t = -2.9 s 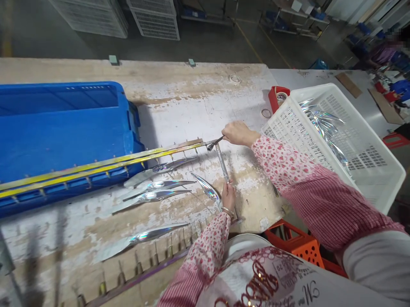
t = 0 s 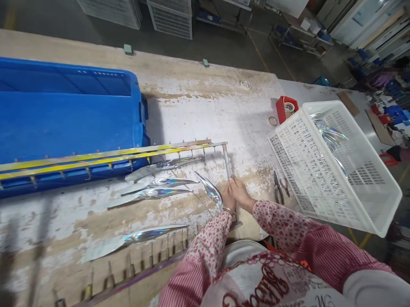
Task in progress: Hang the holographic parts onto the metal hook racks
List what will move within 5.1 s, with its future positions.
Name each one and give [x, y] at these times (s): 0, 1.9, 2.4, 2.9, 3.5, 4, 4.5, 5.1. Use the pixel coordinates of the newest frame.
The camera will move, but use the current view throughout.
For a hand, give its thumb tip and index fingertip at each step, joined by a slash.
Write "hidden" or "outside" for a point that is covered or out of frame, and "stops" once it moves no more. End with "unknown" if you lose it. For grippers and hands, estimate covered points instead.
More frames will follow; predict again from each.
long metal hook rack with yellow rail: [83, 226] outside outside outside outside stops
L-shaped metal socket wrench: hidden hidden [136, 244] outside [112, 277] [117, 277] [252, 201] [254, 190]
left hand: [232, 183]/[235, 187] [236, 195]/[239, 201] [143, 245]/[150, 243] outside outside outside [130, 250]/[139, 233] [202, 207]/[195, 200]
right hand: [228, 177]/[227, 185] [235, 197]/[232, 204] [234, 196]/[233, 205] [220, 215]/[223, 208] [114, 286]/[131, 287] [123, 284]/[137, 287] [247, 206]/[245, 203] [248, 187]/[246, 181]

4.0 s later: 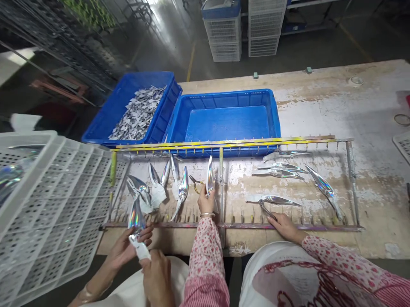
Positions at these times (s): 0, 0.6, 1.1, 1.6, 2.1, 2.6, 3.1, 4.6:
L-shaped metal socket wrench: [266, 211] [390, 196] [382, 187] [382, 191] [381, 194] [381, 198] stops
curved holographic part: [325, 188] [325, 188] [325, 188] [324, 175] [326, 169] [335, 172] stops
curved holographic part: [274, 200] [274, 200] [274, 200] [274, 200] [274, 200] [274, 200] [280, 174] [301, 203]
left hand: [212, 189]/[205, 184] [265, 200]/[267, 192] [315, 188]/[306, 181] [332, 184]/[324, 182] [334, 180]/[327, 177] [299, 186]/[295, 175] [287, 179]/[279, 178] [308, 203]/[300, 200]
right hand: [268, 217]/[272, 224] [374, 201]/[365, 199] [365, 185]/[360, 179] [335, 143]/[329, 132] [336, 144]/[325, 136] [350, 147]/[344, 137] [339, 202]/[333, 202] [315, 211]/[311, 212]

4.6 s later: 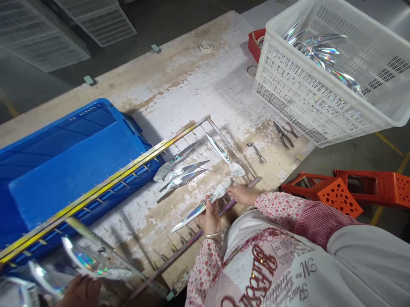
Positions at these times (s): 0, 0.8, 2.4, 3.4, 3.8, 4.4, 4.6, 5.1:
curved holographic part: [202, 206] [194, 175] [147, 168] stops
curved holographic part: [181, 182] [181, 182] hidden [180, 225] [179, 188] [185, 174] stops
left hand: [208, 201]/[206, 199] [212, 180]/[211, 182] unknown
right hand: [229, 193]/[229, 195] [223, 181]/[224, 180] [218, 205]/[216, 203] [215, 209]/[215, 208] [194, 182]/[194, 181] [175, 149]/[166, 138] stops

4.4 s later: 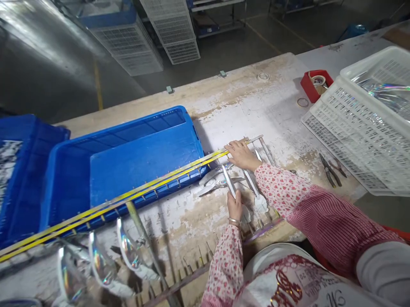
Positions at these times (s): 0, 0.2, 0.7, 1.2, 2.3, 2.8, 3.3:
curved holographic part: [230, 184] [231, 184] [229, 185] [235, 192] stops
curved holographic part: [218, 186] [218, 186] [218, 186] [223, 185] [197, 257] [197, 248] [199, 249]
left hand: [238, 190]/[239, 193] [239, 191]/[239, 196] [237, 191]/[237, 196] [222, 189]/[222, 183] [216, 248]/[211, 240] [217, 241]/[212, 233] [217, 240]/[214, 238]
right hand: [229, 159]/[225, 148] [230, 159]/[226, 148] [231, 159]/[227, 148] [243, 180]/[239, 174] [233, 240]/[230, 239] stops

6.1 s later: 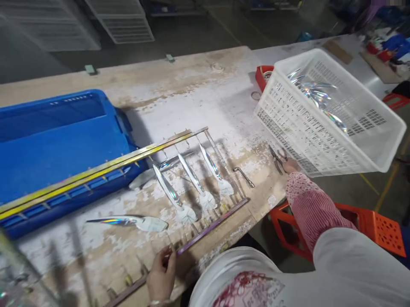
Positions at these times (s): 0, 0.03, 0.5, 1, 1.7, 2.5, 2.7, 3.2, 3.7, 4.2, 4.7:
small pliers with curved handles: [284, 157] [282, 156] [273, 163] [268, 178] [148, 283] [156, 252] [150, 257] [160, 270] [164, 248] [167, 252] [167, 254]
black needle-nose pliers: [276, 159] [276, 159] [268, 166] stops
left hand: [173, 257]/[168, 255] [173, 256]/[168, 254] [173, 253]/[170, 253] [174, 252]/[175, 249] [176, 251]/[178, 247] [178, 248]/[179, 248] [179, 247]/[180, 248] [178, 249]/[181, 246] [178, 248]/[180, 247] [178, 249]/[180, 248] [176, 249]/[182, 244]
right hand: [277, 160]/[278, 160] [277, 160]/[278, 160] [280, 171]/[275, 164] [275, 178]/[276, 184] [176, 261]/[187, 258] [183, 230]/[189, 227] [178, 233]/[184, 229] [184, 246]/[197, 242] [189, 232]/[195, 227] [189, 237]/[196, 232] [188, 241]/[195, 235]

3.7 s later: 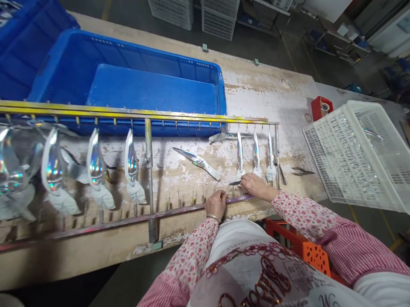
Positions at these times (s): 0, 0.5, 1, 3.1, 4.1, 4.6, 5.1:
curved holographic part: [198, 161] [198, 161] [198, 161] hidden [196, 190] [197, 183] [219, 161]
small pliers with curved handles: [236, 182] [236, 186] [235, 188] [292, 166] stops
right hand: [241, 185]/[243, 185] [239, 189]/[242, 190] [239, 192]/[241, 191] [288, 170]/[287, 168] [217, 198]/[220, 199] [219, 199]/[219, 198] [232, 127]/[232, 120]

